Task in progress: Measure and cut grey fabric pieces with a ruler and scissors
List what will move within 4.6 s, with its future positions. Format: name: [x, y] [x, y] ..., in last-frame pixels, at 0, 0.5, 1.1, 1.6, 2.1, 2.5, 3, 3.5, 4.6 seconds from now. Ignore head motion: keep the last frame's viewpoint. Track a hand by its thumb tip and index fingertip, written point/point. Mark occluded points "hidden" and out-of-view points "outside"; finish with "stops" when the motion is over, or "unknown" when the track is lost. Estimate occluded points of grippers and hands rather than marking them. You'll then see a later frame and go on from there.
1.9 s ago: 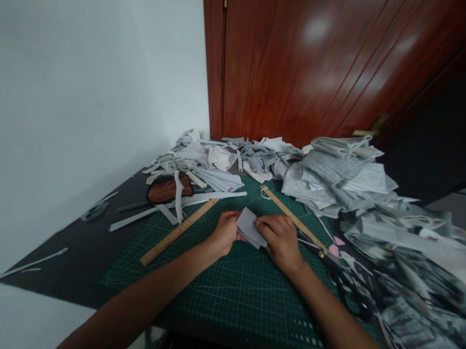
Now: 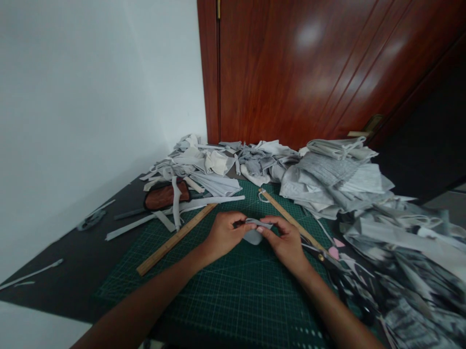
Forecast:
small grey fabric piece: [254, 232] [257, 235] [252, 237] [251, 237] [251, 239] [252, 241] stops
left hand: [254, 224]/[251, 230] [257, 224]/[248, 212] [254, 221]/[250, 220] [253, 222]/[251, 221] [255, 225]/[256, 225] [257, 226]/[257, 226] [258, 225]/[258, 225] stops

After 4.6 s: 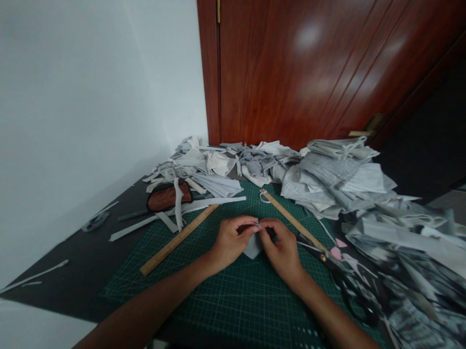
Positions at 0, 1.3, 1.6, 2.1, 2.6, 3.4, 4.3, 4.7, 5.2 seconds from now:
small grey fabric piece: [253, 243] [253, 236] [255, 235] [256, 228] [246, 215] [250, 216] [255, 221] [254, 220] [253, 218]
left hand: [257, 226]/[259, 222] [254, 219]/[249, 215] [260, 226]/[253, 230] [255, 219]/[250, 226] [245, 207]/[242, 212] [249, 209]/[248, 213] [258, 224]/[253, 225] [258, 223]/[251, 223] [258, 222]/[253, 218]
right hand: [262, 229]/[257, 229] [259, 223]/[260, 225] [260, 223]/[261, 224] [265, 221]/[265, 216] [258, 229]/[256, 220] [263, 222]/[265, 224] [267, 219]/[274, 221] [269, 217]/[271, 219] [264, 219]/[267, 220]

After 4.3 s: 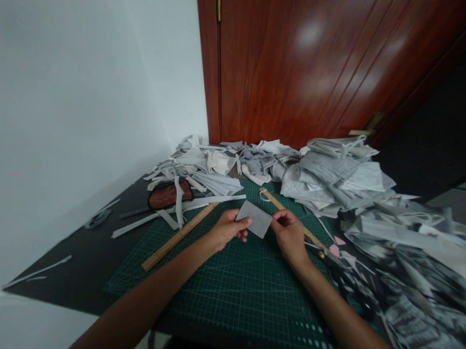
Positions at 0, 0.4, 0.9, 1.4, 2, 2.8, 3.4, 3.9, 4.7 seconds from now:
small grey fabric piece: [255, 219] [253, 218] [253, 215] [254, 221] [253, 233] [254, 233] [254, 234] [255, 234] [258, 240]
left hand: [257, 221]/[252, 222] [257, 221]/[251, 221] [258, 219]/[252, 216] [261, 230]/[258, 221] [256, 220]/[252, 222] [259, 220]/[255, 219] [256, 217]/[253, 222] [256, 220]/[253, 223] [262, 228]/[251, 237]
right hand: [267, 217]/[273, 218] [268, 214]/[271, 217] [263, 217]/[267, 218] [267, 218]/[267, 223] [259, 225]/[258, 223] [261, 223]/[261, 225] [260, 222]/[262, 227] [261, 220]/[264, 217] [260, 223]/[257, 222]

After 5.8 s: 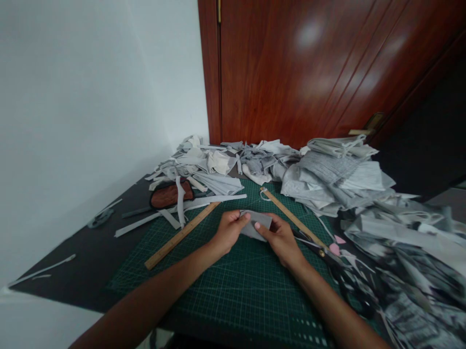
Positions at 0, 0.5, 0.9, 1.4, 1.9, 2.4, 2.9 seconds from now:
small grey fabric piece: [256, 225] [254, 221] [252, 220] [249, 218] [250, 217] [251, 217] [252, 224]
left hand: [254, 214]/[255, 221] [256, 220]/[253, 223] [248, 220]/[247, 215] [244, 201]/[245, 214] [252, 214]/[248, 217] [251, 212]/[248, 216] [257, 221]/[253, 225]
right hand: [255, 222]/[256, 223] [260, 220]/[256, 217] [261, 224]/[254, 224] [264, 226]/[252, 226] [263, 227]/[250, 228] [264, 228]/[250, 229] [251, 232]/[253, 222]

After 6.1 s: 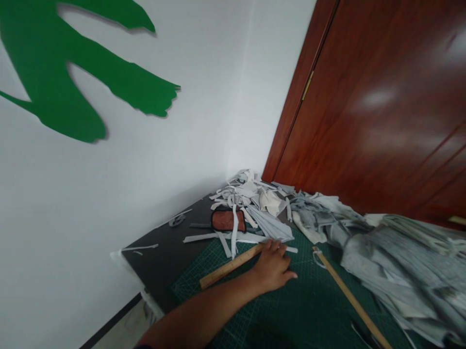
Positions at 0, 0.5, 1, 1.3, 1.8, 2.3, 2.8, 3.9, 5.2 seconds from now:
large grey fabric piece with white edges: hidden hidden hidden hidden [243, 201] [279, 249] [337, 272] [374, 338] outside
left hand: [298, 279]/[287, 263] [307, 288]/[296, 277] [305, 290]/[296, 274] [305, 295]/[296, 274] [308, 292]/[299, 271] [294, 264]/[294, 265] [274, 219]/[278, 227] [294, 293]/[295, 291] [306, 348]/[306, 299]

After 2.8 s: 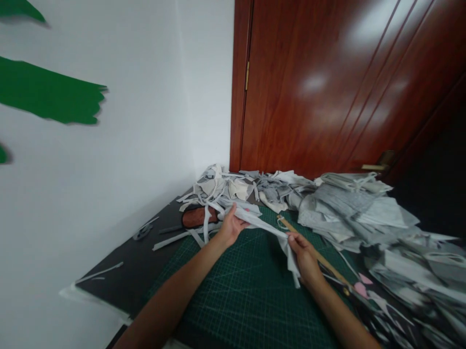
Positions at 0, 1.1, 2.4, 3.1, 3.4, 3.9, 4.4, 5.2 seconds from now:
large grey fabric piece with white edges: [264, 225] [291, 260] [306, 284] [298, 300] [294, 329] [304, 333] stops
wooden ruler: [317, 255] [317, 255] [317, 255] [317, 255] [317, 255] [310, 242] [299, 230] [257, 287]
left hand: [238, 203]/[244, 209] [264, 258]/[265, 256] [277, 295]/[274, 259] [281, 328]/[266, 273] [276, 348]/[260, 290] [267, 334]/[261, 293] outside/[261, 303] outside/[268, 332]
right hand: [288, 234]/[285, 238] [284, 255]/[279, 255] [274, 263]/[281, 255] [277, 264]/[269, 257] [263, 274]/[261, 251] [315, 251]/[320, 243] [311, 246]/[314, 240] [267, 294]/[272, 303]

